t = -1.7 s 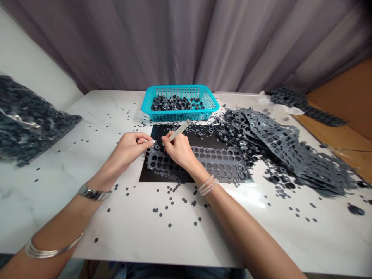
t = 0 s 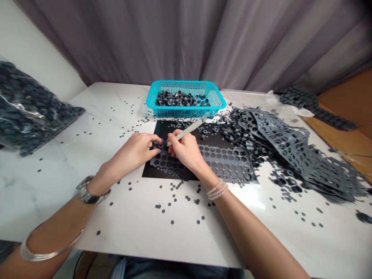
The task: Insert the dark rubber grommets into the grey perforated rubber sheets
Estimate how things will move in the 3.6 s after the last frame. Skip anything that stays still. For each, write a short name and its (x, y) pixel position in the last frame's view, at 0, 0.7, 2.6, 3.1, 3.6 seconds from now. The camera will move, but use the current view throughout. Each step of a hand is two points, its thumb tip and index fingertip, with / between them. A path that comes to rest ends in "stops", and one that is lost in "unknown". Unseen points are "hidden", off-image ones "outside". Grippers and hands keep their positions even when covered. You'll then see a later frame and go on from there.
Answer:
white craft knife: (186, 132) (180, 130) (262, 174) (242, 186) (275, 169)
right hand: (168, 134)/(169, 144) (166, 137)/(168, 146) (255, 158)/(254, 147) (246, 171)/(249, 178) (271, 149)/(279, 160)

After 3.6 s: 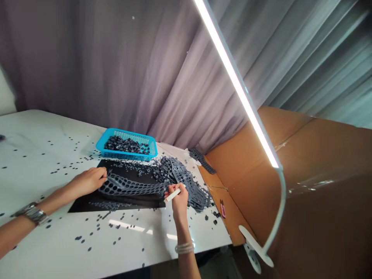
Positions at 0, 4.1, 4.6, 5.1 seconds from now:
white craft knife: (173, 195) (134, 187) (152, 219) (157, 215)
grey rubber sheet filled with grommets: (206, 165) (120, 197) (111, 203) (113, 203)
right hand: (172, 183)/(176, 190) (140, 183)/(138, 181) (153, 212)/(155, 198) (157, 204)/(159, 208)

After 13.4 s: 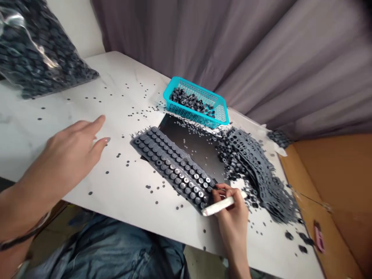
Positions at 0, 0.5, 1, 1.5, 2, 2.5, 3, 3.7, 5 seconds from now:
white craft knife: (222, 205) (230, 198) (249, 181) (246, 205) (226, 223) (221, 224) (236, 219) (218, 226) (234, 210)
grey rubber sheet filled with grommets: (173, 167) (173, 164) (164, 143) stops
left hand: (102, 137)/(101, 121) (140, 135)/(142, 131) unknown
right hand: (215, 190)/(225, 200) (223, 180)/(233, 189) (241, 155)/(229, 159) (224, 180)/(220, 167) (209, 196)/(205, 182) (207, 194)/(204, 181) (223, 190)/(219, 174) (210, 192)/(204, 177) (215, 183)/(211, 173)

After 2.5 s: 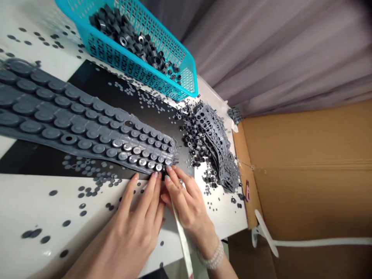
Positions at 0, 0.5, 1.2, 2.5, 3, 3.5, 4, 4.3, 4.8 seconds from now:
white craft knife: (181, 234) (198, 219) (177, 235) (197, 211) (187, 231) (177, 231) (189, 235) (176, 235) (171, 234)
left hand: (163, 221)/(164, 194) (163, 219)/(170, 188) (159, 216)/(168, 191) (162, 215)/(165, 186) (162, 204)/(158, 174) (161, 205)/(156, 175) (159, 204)/(156, 172) (160, 205)/(156, 177) (160, 204)/(155, 176)
right hand: (166, 194)/(161, 178) (185, 182)/(182, 167) (171, 188)/(163, 173) (176, 179)/(171, 168) (168, 184)/(158, 180) (162, 187)/(155, 179) (172, 187)/(167, 177) (160, 190)/(155, 183) (159, 189)/(152, 180)

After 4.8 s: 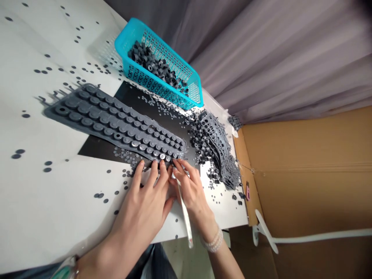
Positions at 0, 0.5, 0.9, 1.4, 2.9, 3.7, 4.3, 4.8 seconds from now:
white craft knife: (185, 212) (195, 211) (188, 208) (197, 204) (188, 200) (189, 204) (200, 187) (184, 202)
left hand: (174, 191)/(169, 170) (174, 193)/(170, 170) (172, 193)/(167, 174) (172, 193)/(169, 169) (172, 193)/(168, 175) (171, 195)/(170, 174) (173, 193)/(170, 167) (158, 191)/(157, 168)
right hand: (173, 179)/(168, 171) (177, 177)/(174, 169) (170, 177)/(167, 170) (178, 173)/(173, 164) (165, 173)/(162, 165) (167, 176)/(163, 169) (188, 159)/(184, 148) (160, 172)/(156, 165)

